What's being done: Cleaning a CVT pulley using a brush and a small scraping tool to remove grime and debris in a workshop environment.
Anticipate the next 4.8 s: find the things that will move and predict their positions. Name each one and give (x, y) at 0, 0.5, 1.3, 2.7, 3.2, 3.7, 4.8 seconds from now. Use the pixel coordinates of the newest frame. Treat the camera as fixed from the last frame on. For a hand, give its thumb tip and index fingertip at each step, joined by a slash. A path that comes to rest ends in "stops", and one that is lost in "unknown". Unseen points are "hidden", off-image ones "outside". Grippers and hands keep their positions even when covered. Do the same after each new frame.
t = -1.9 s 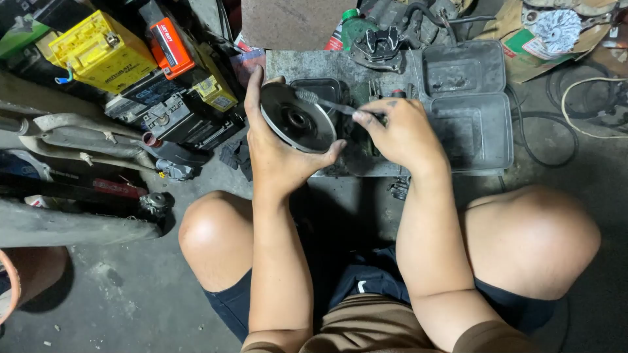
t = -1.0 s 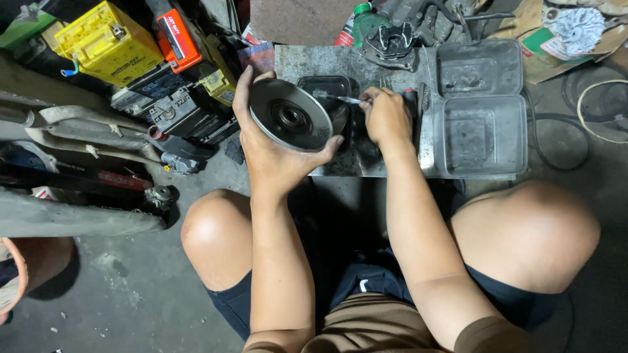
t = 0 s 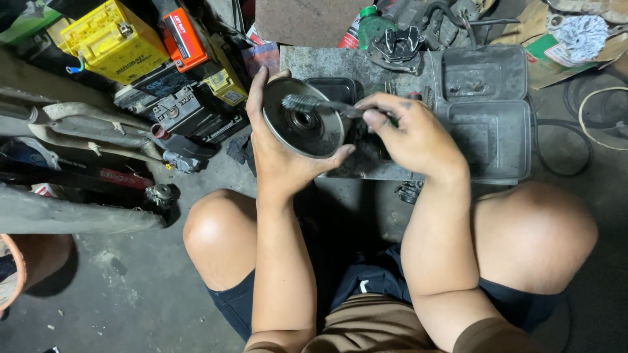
green-handled toothbrush: (339, 107) (338, 128) (341, 144) (355, 144) (363, 128) (373, 102) (353, 97)
right hand: (373, 120)/(360, 111) (370, 137)/(358, 125) (371, 152)/(356, 141) (385, 151)/(370, 143) (389, 138)/(379, 137) (386, 111)/(380, 103) (371, 106)/(368, 101)

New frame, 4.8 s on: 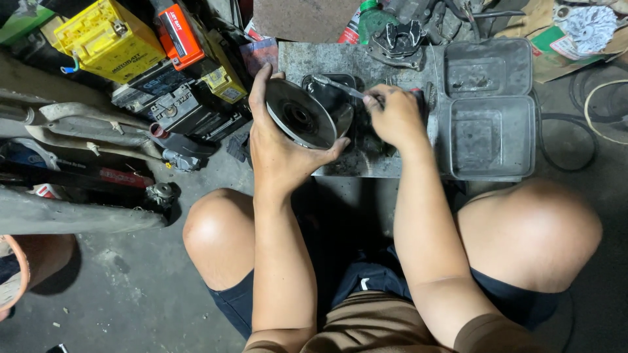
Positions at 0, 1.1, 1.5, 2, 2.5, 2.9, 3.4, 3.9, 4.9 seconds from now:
round metal CVT pulley: (300, 114) (310, 119) (309, 118) (298, 115) (299, 114) (314, 117) (316, 117) (304, 112) (310, 113)
green-handled toothbrush: (353, 92) (355, 106) (350, 98) (359, 117) (362, 125) (359, 111) (357, 104) (362, 119) (351, 100)
left hand: (340, 143)/(267, 69) (347, 152)/(277, 70) (349, 151)/(277, 70) (339, 137)/(259, 71) (341, 139)/(264, 73) (352, 147)/(282, 71) (354, 147)/(285, 71) (343, 134)/(270, 71) (349, 140)/(274, 71)
right hand: (371, 101)/(368, 96) (378, 115)/(371, 108) (370, 105)/(364, 102) (379, 126)/(374, 130) (387, 134)/(380, 140) (376, 123)/(372, 124) (378, 115)/(371, 109) (384, 129)/(377, 125) (363, 103)/(358, 95)

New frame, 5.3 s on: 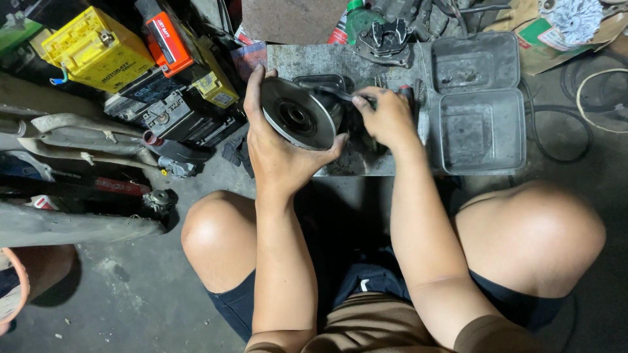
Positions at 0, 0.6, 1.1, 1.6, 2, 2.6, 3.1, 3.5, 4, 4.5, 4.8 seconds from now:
green-handled toothbrush: (346, 96) (342, 98) (344, 92) (342, 95) (354, 109) (357, 120) (357, 106) (349, 95) (349, 106) (359, 122) (357, 122)
left hand: (339, 139)/(258, 73) (343, 139)/(252, 74) (346, 144)/(260, 76) (339, 138)/(252, 75) (330, 131)/(244, 74) (328, 129)/(249, 74) (338, 140)/(267, 75) (340, 145)/(266, 75) (336, 142)/(256, 75) (333, 138)/(252, 78) (332, 138)/(248, 78)
right hand: (359, 102)/(359, 97) (360, 108)/(359, 105) (363, 102)/(365, 97) (363, 107)/(361, 103) (372, 120)/(371, 119) (380, 129)/(381, 123) (376, 114)/(380, 107) (367, 102)/(370, 96) (368, 116)/(371, 103) (382, 131)/(385, 128) (382, 130)/(378, 137)

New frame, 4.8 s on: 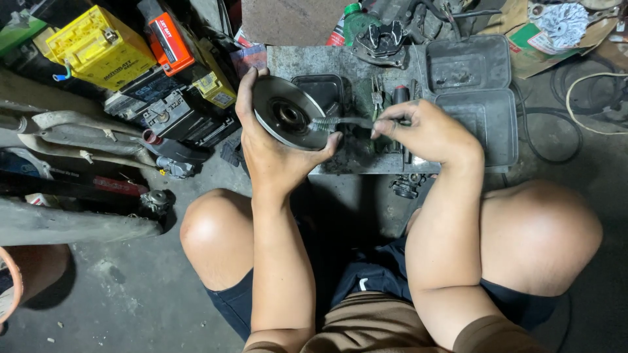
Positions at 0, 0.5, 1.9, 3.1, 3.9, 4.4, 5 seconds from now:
round metal CVT pulley: (290, 113) (298, 116) (288, 113) (301, 119) (288, 114) (292, 113) (311, 119)
green-handled toothbrush: (357, 122) (346, 106) (347, 91) (336, 93) (347, 114) (352, 118) (353, 103)
left hand: (333, 136)/(251, 75) (339, 144)/(262, 75) (330, 134)/(246, 75) (343, 150)/(265, 73) (331, 133)/(245, 74) (335, 136)/(253, 74) (347, 151)/(280, 73)
right hand: (381, 129)/(377, 136) (368, 119)/(364, 121) (361, 98)/(365, 97) (350, 100)/(348, 96) (362, 121)/(357, 125) (370, 125)/(365, 124) (366, 111)/(366, 106)

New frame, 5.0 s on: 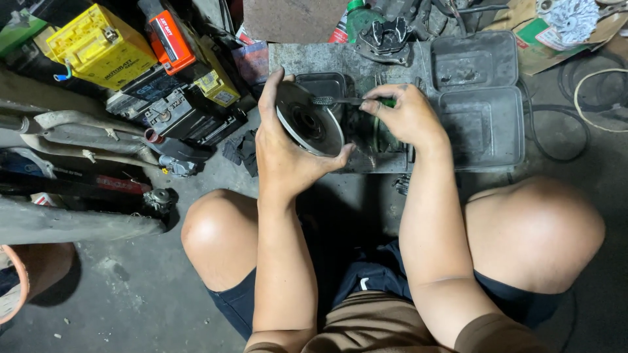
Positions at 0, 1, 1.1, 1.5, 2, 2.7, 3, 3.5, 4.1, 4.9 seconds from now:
round metal CVT pulley: (309, 119) (289, 115) (288, 115) (289, 114) (287, 116) (293, 115) (294, 116) (296, 117) (299, 118) (300, 121)
green-handled toothbrush: (353, 101) (352, 117) (356, 116) (357, 94) (343, 97) (335, 109) (342, 104) (353, 113) (354, 105) (349, 107)
left hand: (346, 150)/(278, 72) (330, 140)/(253, 70) (330, 140)/(252, 72) (330, 139)/(249, 73) (330, 137)/(244, 74) (340, 137)/(247, 74) (340, 141)/(251, 73) (342, 141)/(253, 73) (343, 144)/(258, 74) (342, 149)/(262, 76)
right hand: (366, 109)/(367, 104) (370, 123)/(367, 120) (370, 124)/(367, 123) (378, 105)/(374, 95) (362, 103)/(356, 97) (353, 115)/(354, 112) (361, 112)/(362, 106) (374, 121)/(373, 116) (373, 115)/(375, 108) (367, 115)/(369, 110)

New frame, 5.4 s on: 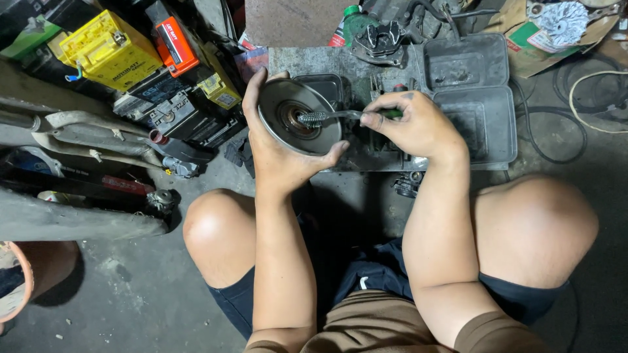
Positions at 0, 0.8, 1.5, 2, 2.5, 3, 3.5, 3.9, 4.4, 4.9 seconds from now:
green-handled toothbrush: (349, 115) (353, 110) (345, 116) (349, 119) (341, 121) (336, 105) (337, 104) (339, 127) (356, 140) (330, 129)
left hand: (340, 143)/(263, 73) (340, 143)/(261, 75) (340, 142)/(257, 76) (339, 141)/(257, 75) (344, 143)/(265, 75) (347, 146)/(271, 76) (345, 149)/(271, 75) (344, 147)/(266, 76) (343, 153)/(262, 75) (350, 161)/(279, 74)
right hand: (367, 121)/(364, 114) (371, 117)/(372, 110) (363, 124)/(361, 116) (366, 125)/(366, 115) (358, 127)/(358, 117) (353, 116)/(356, 110) (357, 116)/(361, 109) (357, 134)/(357, 126) (374, 141)/(368, 138) (349, 136)/(352, 136)

